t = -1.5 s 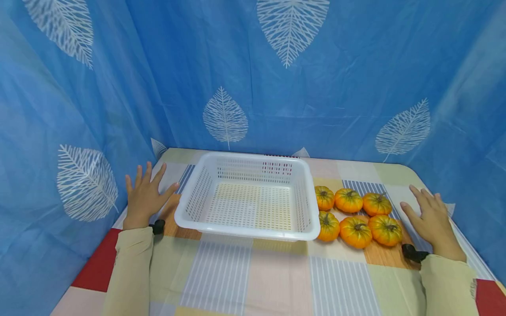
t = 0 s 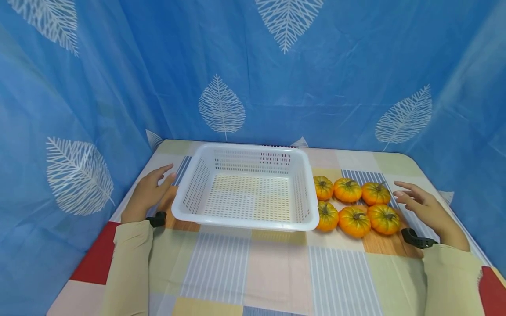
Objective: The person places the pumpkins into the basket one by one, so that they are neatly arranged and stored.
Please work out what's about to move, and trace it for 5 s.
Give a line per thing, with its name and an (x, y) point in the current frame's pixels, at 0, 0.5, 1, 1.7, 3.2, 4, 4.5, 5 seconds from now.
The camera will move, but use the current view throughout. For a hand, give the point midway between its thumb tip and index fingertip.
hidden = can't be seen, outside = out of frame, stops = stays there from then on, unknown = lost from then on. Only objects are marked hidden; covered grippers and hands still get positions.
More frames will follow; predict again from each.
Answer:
small orange pumpkin: (384, 219) (384, 219) (384, 219) (384, 218) (387, 214) (394, 204) (382, 198) (372, 193)
left hand: (174, 169) (178, 169) (185, 166) (198, 167) stops
right hand: (396, 190) (396, 197) (394, 205) (387, 215) (394, 210) (400, 200) (388, 196) (378, 189)

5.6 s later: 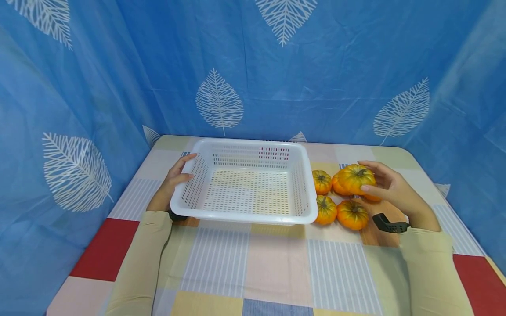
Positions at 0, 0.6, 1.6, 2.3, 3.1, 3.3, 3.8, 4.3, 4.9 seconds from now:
small orange pumpkin: (357, 179) (342, 172) (318, 162) (300, 159) (281, 158) (276, 158) (267, 159) (257, 159) (246, 160)
right hand: (362, 175) (347, 167) (322, 157) (303, 154) (285, 155) (281, 154) (270, 155) (260, 156) (250, 157)

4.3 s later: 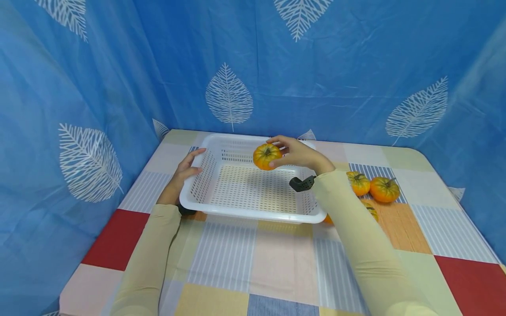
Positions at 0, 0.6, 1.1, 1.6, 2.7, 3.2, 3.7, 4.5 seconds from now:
small orange pumpkin: (267, 156) (256, 157) (245, 157) (236, 158) (228, 166) stops
right hand: (270, 154) (259, 154) (248, 155) (239, 155) (231, 163) (230, 162) (231, 158) (227, 148)

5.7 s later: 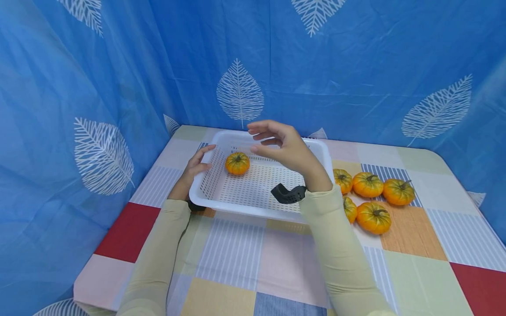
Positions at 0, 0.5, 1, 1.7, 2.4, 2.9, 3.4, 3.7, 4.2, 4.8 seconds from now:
right hand: (252, 138) (269, 145) (291, 153) (310, 170) (338, 178) (362, 187) (373, 196) (376, 203) (380, 207) (374, 214)

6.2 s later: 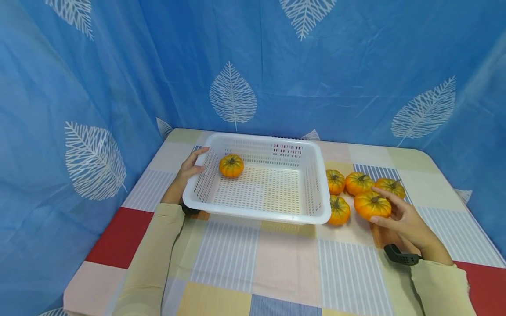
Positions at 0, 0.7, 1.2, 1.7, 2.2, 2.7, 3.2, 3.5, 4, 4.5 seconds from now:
small orange pumpkin: (372, 205) (364, 196) (351, 182) (334, 170) (319, 161) (302, 157) (290, 156) (284, 156) (273, 155) (265, 159)
right hand: (375, 202) (367, 193) (353, 179) (339, 165) (321, 157) (304, 155) (292, 153) (286, 154) (275, 152) (266, 158)

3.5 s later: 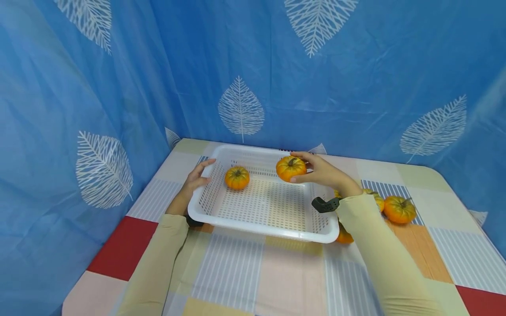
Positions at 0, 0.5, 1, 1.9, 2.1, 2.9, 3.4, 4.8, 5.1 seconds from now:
small orange pumpkin: (291, 169) (280, 167) (272, 171) (265, 179) stops
right hand: (293, 166) (282, 165) (273, 170) (267, 177) (266, 178) (264, 177) (267, 175) (283, 157) (288, 158)

